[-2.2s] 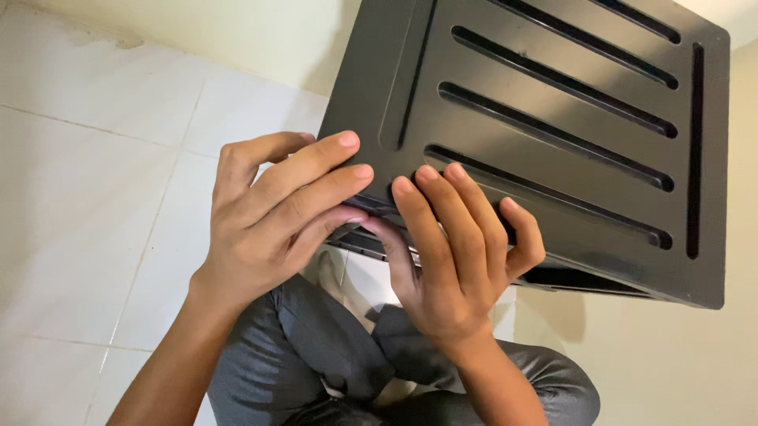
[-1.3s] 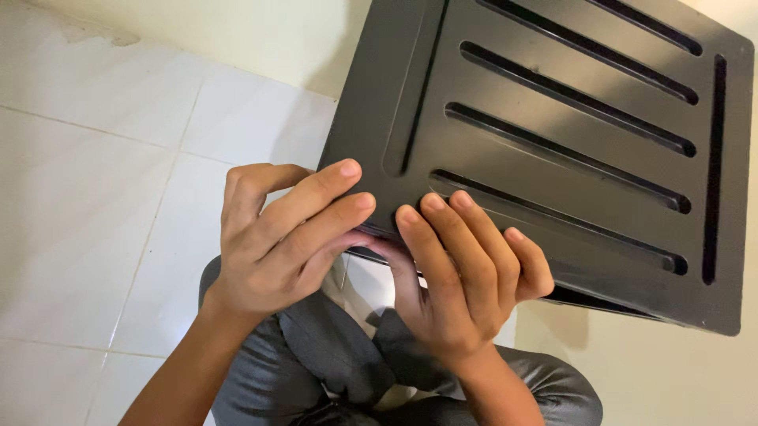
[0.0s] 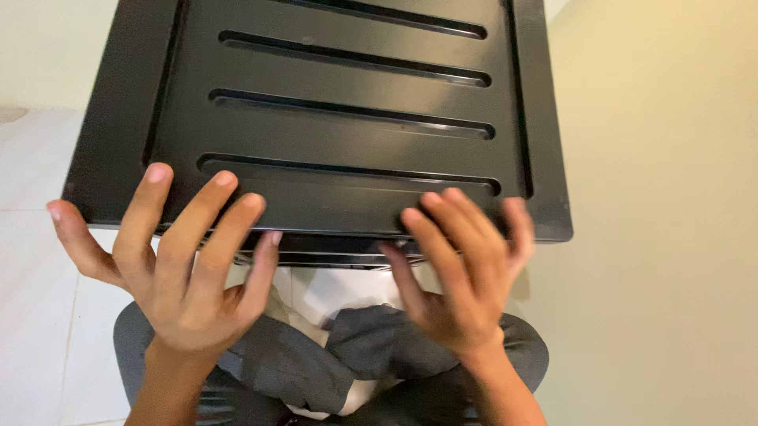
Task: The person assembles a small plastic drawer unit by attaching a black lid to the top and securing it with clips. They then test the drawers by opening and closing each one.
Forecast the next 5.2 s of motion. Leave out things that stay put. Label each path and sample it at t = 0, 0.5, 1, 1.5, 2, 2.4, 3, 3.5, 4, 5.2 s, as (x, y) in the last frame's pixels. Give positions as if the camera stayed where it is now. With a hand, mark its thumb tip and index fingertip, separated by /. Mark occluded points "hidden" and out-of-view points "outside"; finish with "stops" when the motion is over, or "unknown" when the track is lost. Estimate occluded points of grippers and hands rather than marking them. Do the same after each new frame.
plastic drawer unit with black lid: (332, 112) (338, 113) (336, 116) (315, 115) (318, 120) (308, 120) (300, 110) (306, 109) (304, 105) (372, 127)
left hand: (267, 235)/(258, 209) (384, 244)/(380, 208) (369, 265)/(357, 231) (357, 266)/(342, 239) (345, 269)/(327, 234) (322, 259)/(299, 227) (437, 285)/(385, 253) (430, 285)/(384, 262) (393, 301)/(353, 263) (284, 274)/(270, 254)
right hand: (385, 244)/(410, 212) (463, 253)/(545, 200) (468, 254)/(513, 211) (446, 250)/(472, 221) (441, 266)/(462, 245) (420, 297)/(432, 280) (461, 210)/(480, 173) (469, 172)/(488, 139) (494, 138)/(475, 121) (476, 240)/(482, 221)

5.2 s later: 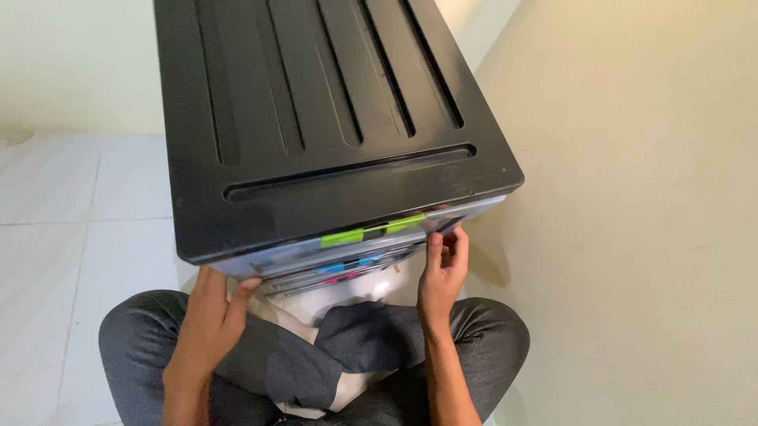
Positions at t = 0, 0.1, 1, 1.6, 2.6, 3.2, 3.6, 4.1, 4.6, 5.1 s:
plastic drawer unit with black lid: (332, 136) (331, 137) (337, 140) (340, 142) (348, 139) (360, 139) (370, 135) (369, 127) (331, 130) (330, 132)
left hand: (254, 276)/(242, 259) (243, 268)/(237, 250) (234, 237)/(221, 210) (320, 262)/(266, 222) (351, 322)/(278, 249) (325, 302)/(262, 239) (287, 290)/(235, 214) (257, 283)/(224, 206) (260, 276)/(188, 258) (253, 264)/(224, 245)
right hand: (435, 236)/(442, 219) (430, 242)/(440, 226) (406, 258)/(429, 230) (394, 279)/(416, 249) (398, 265)/(406, 231) (385, 259)/(391, 244) (351, 260)/(358, 241) (326, 263)/(335, 244) (306, 252)/(308, 245) (284, 228)/(268, 219)

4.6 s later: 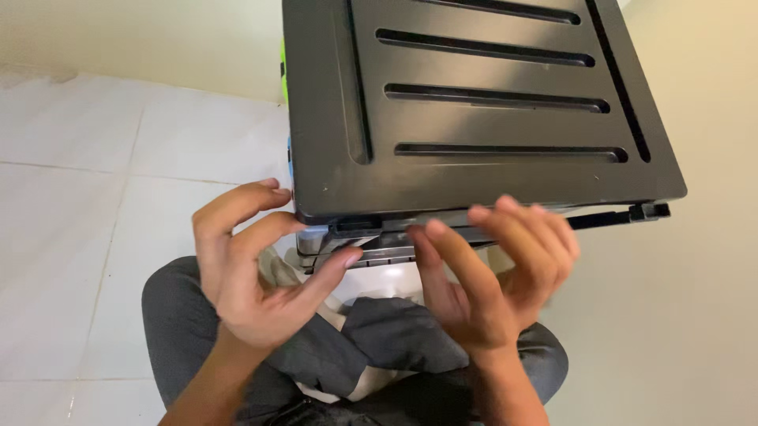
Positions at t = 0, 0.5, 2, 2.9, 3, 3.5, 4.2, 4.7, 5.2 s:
plastic drawer unit with black lid: (474, 106) (469, 109) (461, 108) (462, 113) (461, 114) (467, 119) (429, 112) (389, 106) (403, 105)
left hand: (355, 251)/(296, 222) (352, 237)/(328, 213) (351, 239)/(273, 224) (341, 260)/(319, 232) (342, 262)/(320, 234) (326, 247)/(294, 217) (334, 248)/(281, 236) (284, 226)/(215, 209) (512, 252)/(543, 234)
right hand: (409, 233)/(430, 227) (396, 205)/(394, 194) (380, 218)/(384, 197) (342, 255)/(364, 218) (341, 256)/(365, 220) (413, 246)/(446, 231) (499, 225)/(550, 202) (467, 251)/(521, 239) (515, 276)/(594, 267)

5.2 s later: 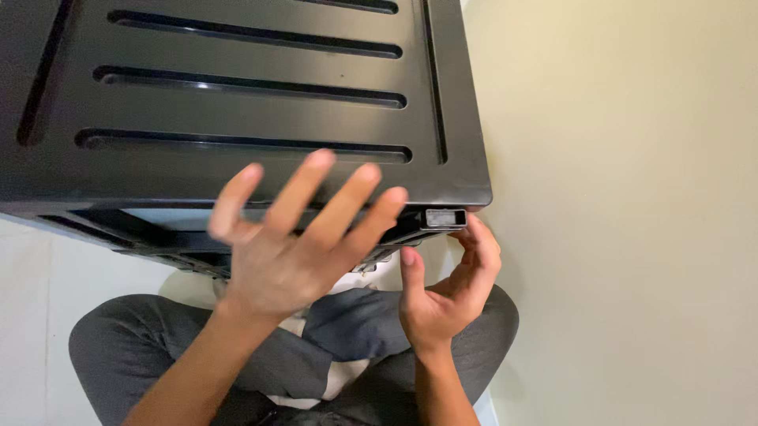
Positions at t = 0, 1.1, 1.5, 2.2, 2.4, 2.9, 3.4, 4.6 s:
left hand: (375, 223)/(386, 199) (404, 205)/(412, 175) (396, 200)/(409, 179) (404, 225)/(406, 177) (403, 229)/(403, 179) (395, 232)/(399, 184) (395, 237)/(395, 194) (390, 222)/(384, 188)
right hand: (407, 246)/(473, 221) (427, 223)/(471, 206) (424, 217)/(453, 208) (423, 216)/(507, 184) (416, 220)/(477, 179) (413, 224)/(468, 188) (412, 226)/(465, 197) (404, 223)/(454, 189)

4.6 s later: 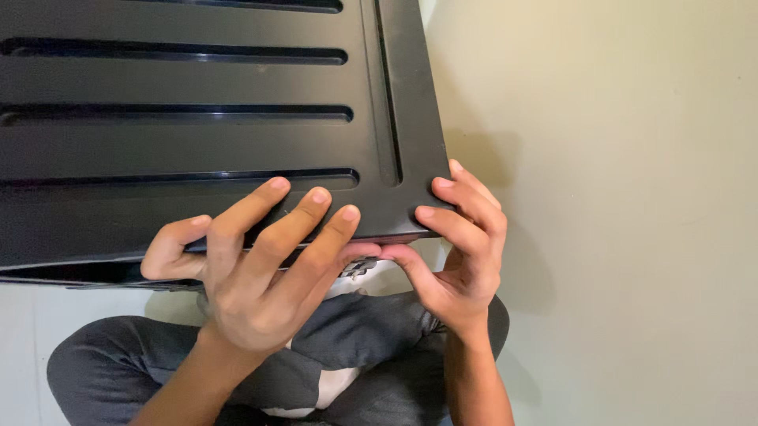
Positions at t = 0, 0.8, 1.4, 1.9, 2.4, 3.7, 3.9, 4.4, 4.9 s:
left hand: (360, 248)/(348, 215) (345, 251)/(357, 213) (345, 247)/(355, 211) (345, 246)/(356, 217) (340, 247)/(354, 217) (359, 242)/(371, 230) (354, 246)/(369, 231) (371, 250)/(360, 188) (379, 248)/(375, 197)
right hand: (376, 246)/(425, 211) (392, 243)/(423, 237) (392, 248)/(423, 235) (396, 244)/(426, 234) (397, 245)/(425, 233) (380, 248)/(437, 213) (382, 251)/(436, 216) (371, 246)/(434, 204) (372, 254)/(420, 192)

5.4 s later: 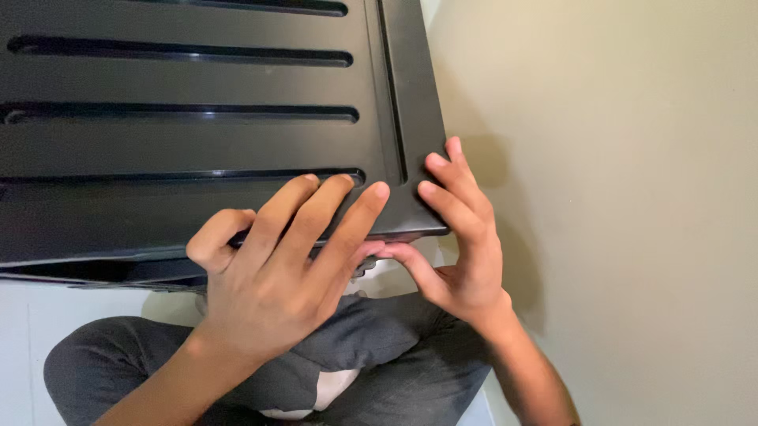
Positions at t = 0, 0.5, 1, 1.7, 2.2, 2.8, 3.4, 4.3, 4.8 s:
plastic drawer unit with black lid: (195, 118) (198, 120) (203, 118) (200, 123) (192, 129) (203, 127) (210, 116) (211, 120) (211, 123)
left hand: (378, 239)/(374, 185) (368, 246)/(392, 197) (350, 234)/(395, 200) (358, 237)/(400, 199) (388, 248)/(400, 204) (361, 249)/(393, 204) (356, 240)/(386, 200) (368, 243)/(385, 197) (333, 252)/(377, 200)
right hand: (380, 245)/(429, 187) (399, 243)/(447, 215) (365, 240)/(446, 221) (375, 259)/(422, 246) (401, 254)/(431, 194) (401, 247)/(433, 200) (389, 246)/(447, 216) (390, 245)/(420, 222) (381, 249)/(414, 232)

